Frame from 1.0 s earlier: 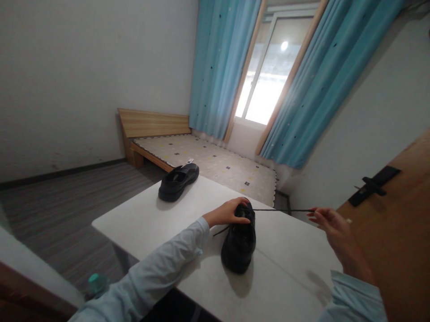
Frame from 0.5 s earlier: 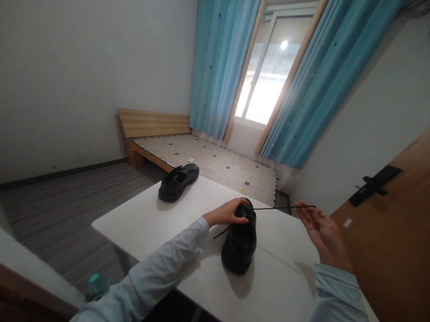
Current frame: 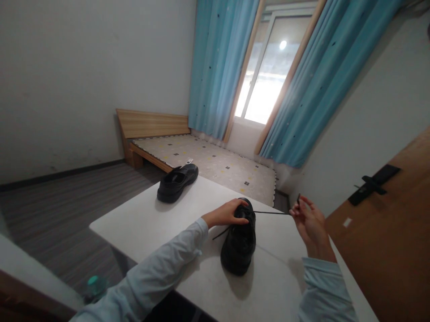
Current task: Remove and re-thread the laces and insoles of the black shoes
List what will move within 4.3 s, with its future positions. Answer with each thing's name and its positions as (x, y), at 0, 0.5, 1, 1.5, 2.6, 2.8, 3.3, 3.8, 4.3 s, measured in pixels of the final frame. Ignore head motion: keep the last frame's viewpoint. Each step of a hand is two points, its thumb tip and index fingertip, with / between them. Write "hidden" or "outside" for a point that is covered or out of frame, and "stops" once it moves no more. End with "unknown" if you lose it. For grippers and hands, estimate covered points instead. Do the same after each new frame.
black shoelace: (261, 213) (256, 214) (252, 216) (247, 219) stops
left hand: (247, 223)/(249, 206) (248, 223)/(250, 207) (249, 224)/(251, 208) (240, 203)/(243, 201) (245, 212)/(249, 210) (247, 216)/(248, 213) (247, 218)/(247, 214) (247, 216)/(247, 214) (246, 207)/(247, 208)
right hand: (298, 201)/(300, 198) (266, 211)/(265, 214) (259, 215)/(258, 219) (254, 217)/(255, 220) (258, 222)/(255, 217) (258, 222)/(258, 216) (257, 221)/(258, 217) (254, 220)/(255, 217) (254, 220)/(254, 217)

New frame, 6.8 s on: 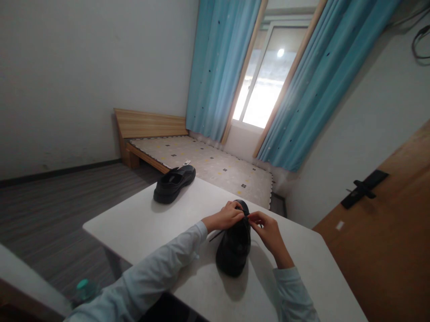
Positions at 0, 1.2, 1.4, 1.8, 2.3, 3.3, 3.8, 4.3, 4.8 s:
black shoelace: (245, 218) (244, 218) (243, 218) (243, 217) (239, 214) (236, 216) stops
left hand: (244, 215)/(244, 221) (243, 222)/(244, 217) (242, 220)/(243, 215) (242, 218)/(242, 215) (237, 193)/(232, 194) (238, 205)/(236, 205) (236, 215)/(238, 214) (237, 216)/(239, 212) (239, 218)/(239, 211)
right hand: (249, 220)/(247, 219) (247, 221)/(246, 216) (246, 220)/(245, 216) (245, 221)/(245, 216) (246, 225)/(247, 213) (247, 228)/(247, 210) (243, 223)/(243, 220) stops

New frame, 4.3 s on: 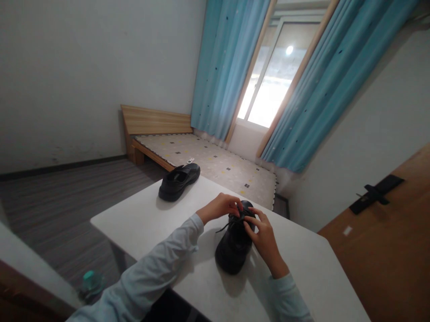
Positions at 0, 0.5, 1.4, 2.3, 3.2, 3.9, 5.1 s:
black shoelace: (238, 218) (239, 218) (245, 220) (245, 227) (241, 225) stops
left hand: (240, 217)/(242, 212) (242, 219)/(242, 211) (245, 228)/(248, 210) (243, 225)/(247, 207) (241, 210)/(240, 211) (238, 208)/(235, 209) (244, 209)/(241, 209)
right hand: (245, 221)/(242, 219) (244, 220)/(242, 219) (251, 218)/(251, 223) (260, 228)/(256, 232) (253, 214)/(254, 222) (254, 217)/(256, 226) (255, 215)/(258, 220)

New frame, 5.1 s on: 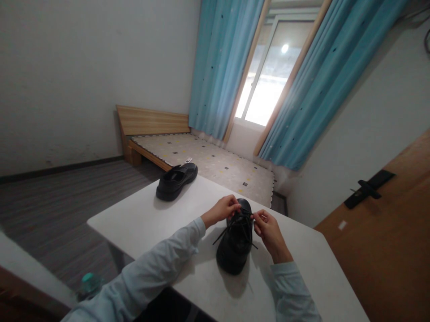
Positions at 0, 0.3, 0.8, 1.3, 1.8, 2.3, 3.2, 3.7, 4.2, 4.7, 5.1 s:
left hand: (242, 206)/(239, 207) (243, 211)/(241, 209) (235, 210)/(234, 204) (230, 212)/(228, 205) (235, 210)/(233, 206) (245, 215)/(241, 212) (241, 206)/(234, 208) (244, 213)/(241, 213) (242, 214)/(238, 213) (237, 212)/(234, 213) (246, 217)/(241, 213)
right hand: (253, 212)/(255, 218) (253, 212)/(257, 212) (255, 220)/(259, 215) (255, 225)/(261, 219) (253, 218)/(255, 216) (252, 211)/(255, 214) (254, 218)/(258, 222) (251, 218)/(253, 219) (248, 217)/(254, 223) (254, 222)/(257, 226) (248, 212)/(252, 223)

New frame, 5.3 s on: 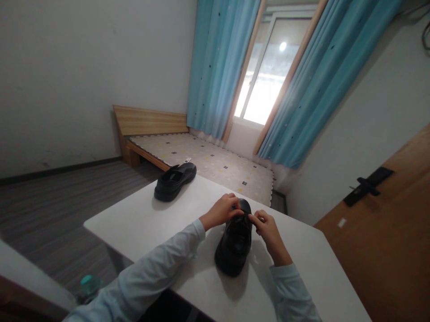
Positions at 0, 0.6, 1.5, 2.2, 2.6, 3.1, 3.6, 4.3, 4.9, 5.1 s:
black shoelace: (243, 218) (241, 218) (241, 218) (238, 219) (236, 221) stops
left hand: (244, 214)/(238, 211) (233, 213)/(229, 212) (232, 212)/(228, 212) (237, 215)/(242, 214) (238, 216)/(241, 215) stops
right hand: (248, 214)/(255, 224) (251, 223)/(260, 230) (252, 223)/(257, 231) (247, 229)/(241, 222) (246, 220)/(237, 210) (243, 216)/(237, 208) (241, 216)/(236, 213) (245, 216)/(239, 215) (243, 221)/(239, 221) (242, 223)/(238, 222)

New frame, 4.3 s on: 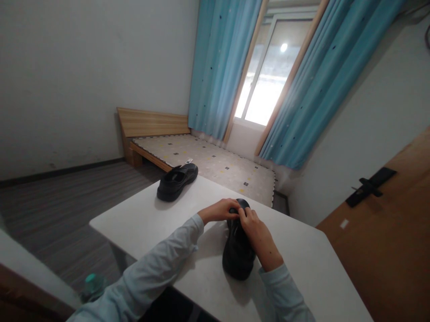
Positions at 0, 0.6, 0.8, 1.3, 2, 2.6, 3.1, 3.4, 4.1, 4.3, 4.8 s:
black shoelace: (236, 222) (237, 220) (236, 221) (239, 222) (240, 218) (245, 218) (248, 217) (248, 221) stops
left hand: (240, 218)/(241, 216) (240, 217)/(241, 216) (240, 217)/(241, 216) (242, 221)/(243, 217) (237, 227)/(242, 216) (240, 222)/(243, 217) (244, 202)/(241, 203) (243, 196)/(239, 197) (238, 221)/(237, 219) (239, 224)/(235, 220) (247, 220)/(244, 220)
right hand: (246, 216)/(240, 214) (244, 220)/(239, 221) (242, 223)/(239, 222) (243, 224)/(240, 223) (241, 221)/(237, 222) (248, 220)/(244, 216) (260, 211)/(261, 213) (270, 210)/(271, 211) (248, 228)/(255, 231) (248, 225)/(256, 232) (248, 223)/(252, 230)

